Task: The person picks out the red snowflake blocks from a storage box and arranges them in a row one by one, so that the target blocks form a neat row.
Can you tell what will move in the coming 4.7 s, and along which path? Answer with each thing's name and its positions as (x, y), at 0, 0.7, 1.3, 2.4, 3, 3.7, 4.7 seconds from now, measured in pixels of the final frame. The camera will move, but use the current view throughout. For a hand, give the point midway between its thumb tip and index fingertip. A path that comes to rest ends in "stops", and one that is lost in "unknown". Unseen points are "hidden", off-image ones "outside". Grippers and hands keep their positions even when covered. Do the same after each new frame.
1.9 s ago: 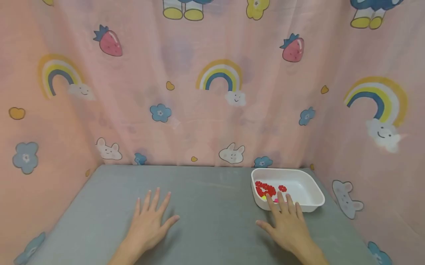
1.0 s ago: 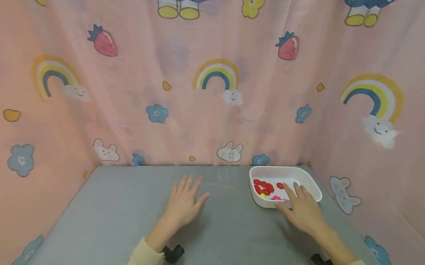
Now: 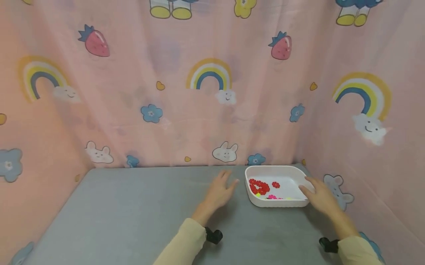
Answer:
white plastic storage box: (278, 186) (278, 186) (273, 185) (228, 186) (207, 194) (185, 203) (171, 212)
red snowflake block: (276, 185) (276, 185) (270, 185) (229, 185) (210, 192) (192, 200) (177, 210)
red snowflake block: hidden hidden hidden hidden (197, 197) (177, 205) (162, 217)
red snowflake block: hidden hidden hidden hidden (199, 193) (179, 201) (163, 212)
red snowflake block: hidden hidden hidden hidden (192, 199) (172, 209) (155, 221)
left hand: (241, 174) (257, 183) (252, 183) (206, 185) (184, 192) (162, 203) (146, 212)
right hand: (307, 181) (310, 185) (305, 185) (261, 186) (242, 194) (224, 204) (207, 194)

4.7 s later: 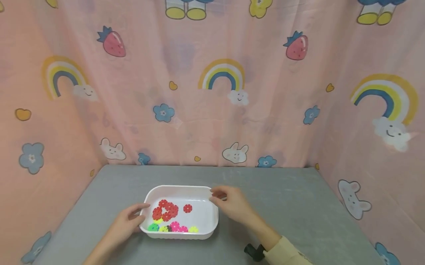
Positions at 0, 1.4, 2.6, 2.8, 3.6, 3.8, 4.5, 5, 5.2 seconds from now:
red snowflake block: (188, 208) (188, 208) (182, 216) (182, 219) (198, 199) (208, 190) (221, 187) (219, 191) (220, 192)
right hand: (216, 194) (187, 207) (188, 216) (188, 217) (204, 198) (215, 189) (227, 185) (227, 188) (230, 184)

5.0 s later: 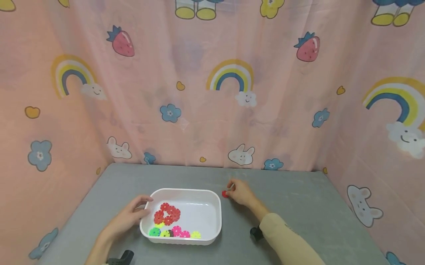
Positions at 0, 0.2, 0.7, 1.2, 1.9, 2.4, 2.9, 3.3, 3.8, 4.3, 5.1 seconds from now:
red snowflake block: (175, 217) (175, 217) (175, 217) (175, 217) (175, 217) (176, 213) (178, 214) (182, 209) (194, 201) (213, 192) (235, 191)
right hand: (233, 190) (235, 186) (225, 180) (203, 190) (181, 208) (179, 216) (182, 217) (188, 210) (199, 200) (219, 190) (241, 189)

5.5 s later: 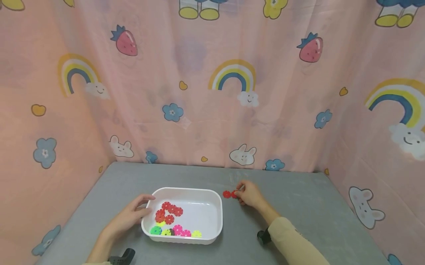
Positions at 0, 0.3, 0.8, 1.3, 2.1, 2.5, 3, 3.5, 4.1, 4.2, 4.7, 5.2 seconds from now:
red snowflake block: (179, 211) (179, 211) (179, 211) (179, 211) (179, 211) (179, 211) (179, 210) (181, 214) (186, 216) (187, 215) (200, 206) (227, 197)
right hand: (241, 191) (242, 187) (230, 182) (213, 184) (186, 201) (183, 209) (183, 213) (185, 214) (192, 214) (193, 213) (206, 204) (232, 193)

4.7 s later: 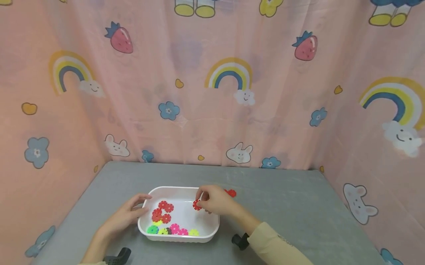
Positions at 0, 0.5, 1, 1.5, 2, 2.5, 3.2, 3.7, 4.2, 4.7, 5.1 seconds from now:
red snowflake block: (197, 205) (224, 195) (239, 193) stops
right hand: (203, 202) (229, 192) (246, 189) (247, 188) (248, 182) (233, 181) (207, 190) (188, 200) (177, 211) (172, 216) (172, 219)

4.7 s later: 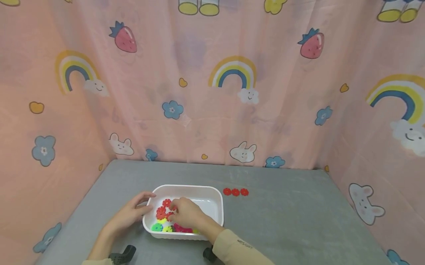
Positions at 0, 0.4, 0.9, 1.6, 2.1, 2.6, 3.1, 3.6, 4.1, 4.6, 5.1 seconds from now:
red snowflake block: (170, 216) (170, 217) (174, 215) (184, 205) (198, 197) (227, 191) (244, 189) (253, 190) stops
right hand: (176, 214) (176, 217) (180, 214) (191, 204) (205, 196) (233, 190) (250, 187) (258, 188) (259, 187) (241, 183) (220, 185)

